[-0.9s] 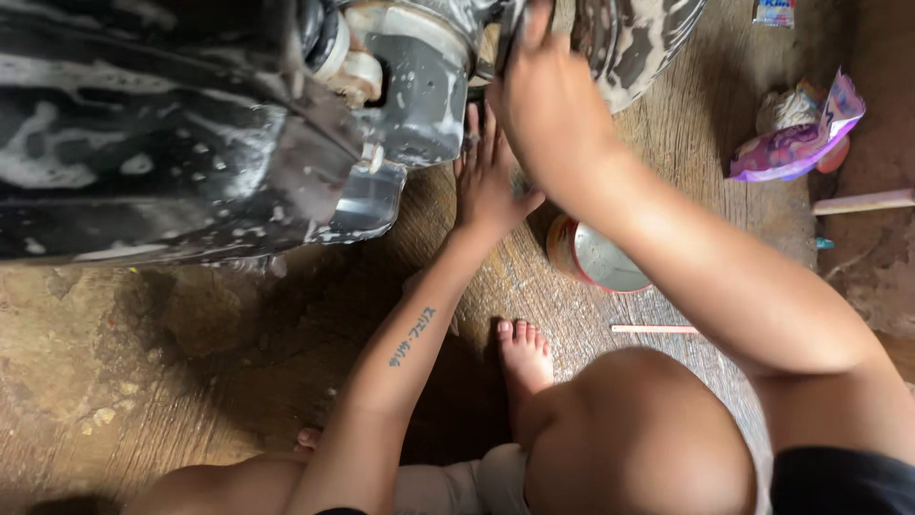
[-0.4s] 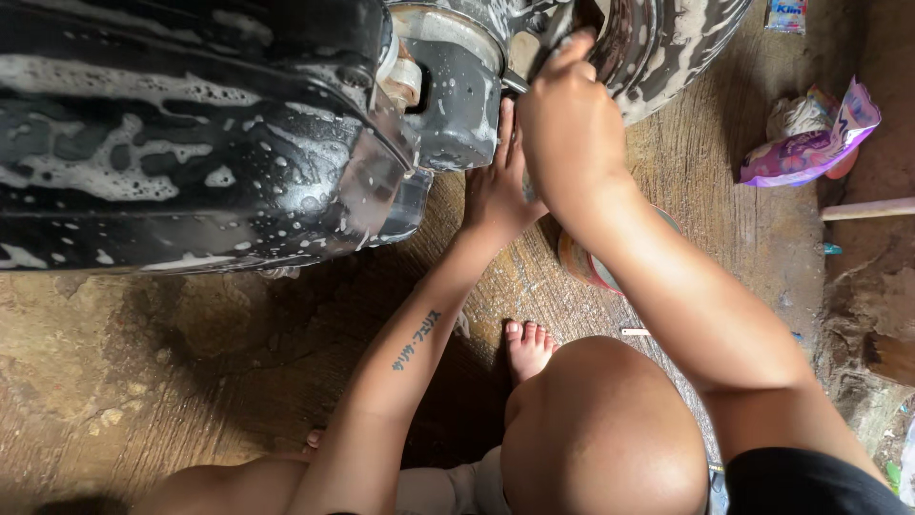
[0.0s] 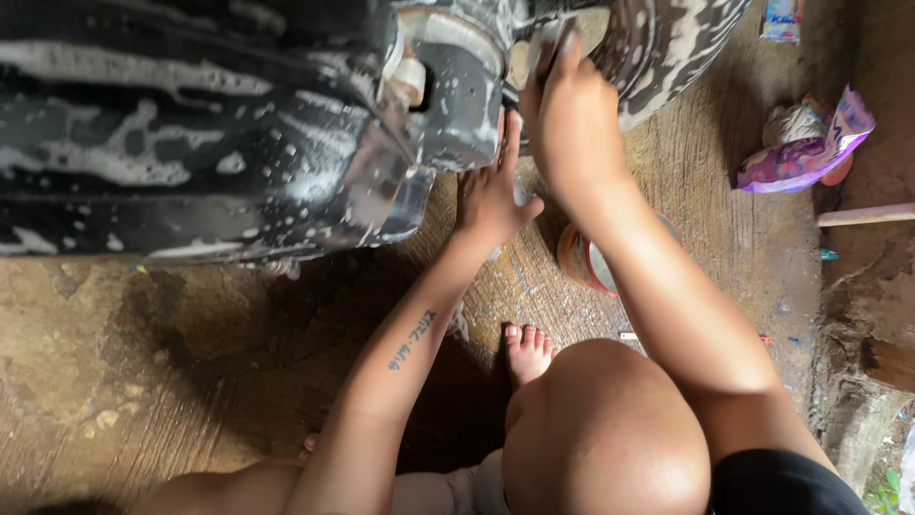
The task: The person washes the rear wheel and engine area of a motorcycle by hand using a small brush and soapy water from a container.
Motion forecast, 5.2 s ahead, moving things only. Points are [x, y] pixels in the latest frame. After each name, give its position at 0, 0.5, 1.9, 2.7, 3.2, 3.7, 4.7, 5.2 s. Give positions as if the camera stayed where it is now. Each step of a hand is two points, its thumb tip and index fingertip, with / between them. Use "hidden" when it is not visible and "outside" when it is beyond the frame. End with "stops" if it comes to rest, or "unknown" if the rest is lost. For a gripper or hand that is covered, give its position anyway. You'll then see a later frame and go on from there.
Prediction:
small scrub brush: [552, 49] [557, 34] [561, 39] [588, 53] [582, 83] [539, 147] [535, 76] [522, 74]
left hand: [537, 204]/[507, 113] [559, 184]/[517, 105] [574, 183]/[544, 105] [517, 195]/[501, 157] [510, 197]/[495, 154] [511, 203]/[499, 125] [566, 179]/[529, 128] [566, 187]/[537, 151]
right hand: [538, 79]/[580, 29] [553, 67]/[543, 77] [582, 104]/[605, 30] [595, 125]/[601, 90] [575, 134]/[586, 89] [547, 200]/[569, 134] [515, 121]/[530, 60] [498, 89]/[511, 63]

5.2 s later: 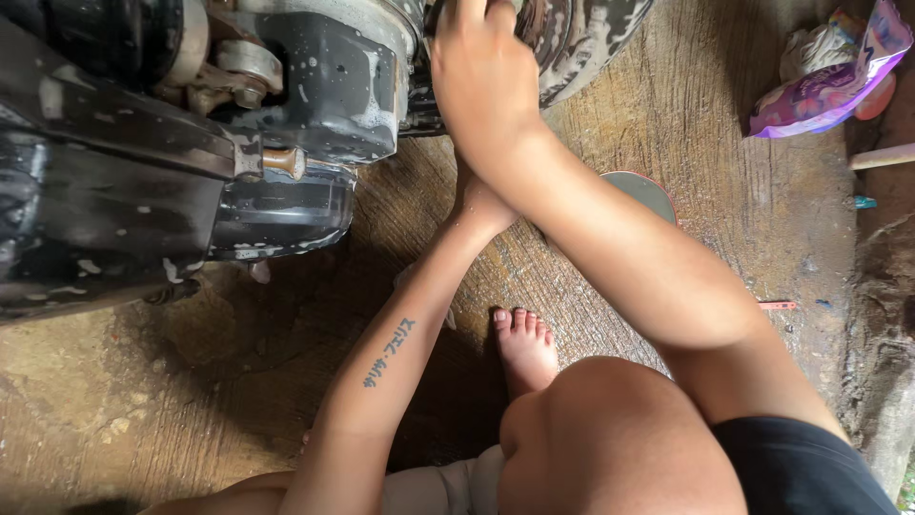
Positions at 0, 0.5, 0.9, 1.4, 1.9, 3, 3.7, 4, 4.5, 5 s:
small scrub brush: [472, 24] [442, 25] [440, 4] hidden hidden [540, 181] [506, 135] [511, 63] [495, 28] [623, 220]
left hand: [551, 150]/[517, 112] [580, 164]/[564, 161] [583, 173]/[568, 172] [586, 155]/[556, 92] [595, 155]/[554, 84] [378, 153]/[368, 148] [452, 155]/[413, 145] [467, 159]/[429, 109] [485, 169]/[453, 100] [484, 181]/[459, 119]
right hand: [458, 46]/[469, 12] [442, 76]/[466, 11] [443, 62]/outside [510, 60]/[512, 10] [517, 62]/[514, 16] [552, 221]/[560, 174] [534, 179]/[515, 124] [544, 127]/[509, 68] [519, 92]/[502, 27] [632, 255]/[646, 221]

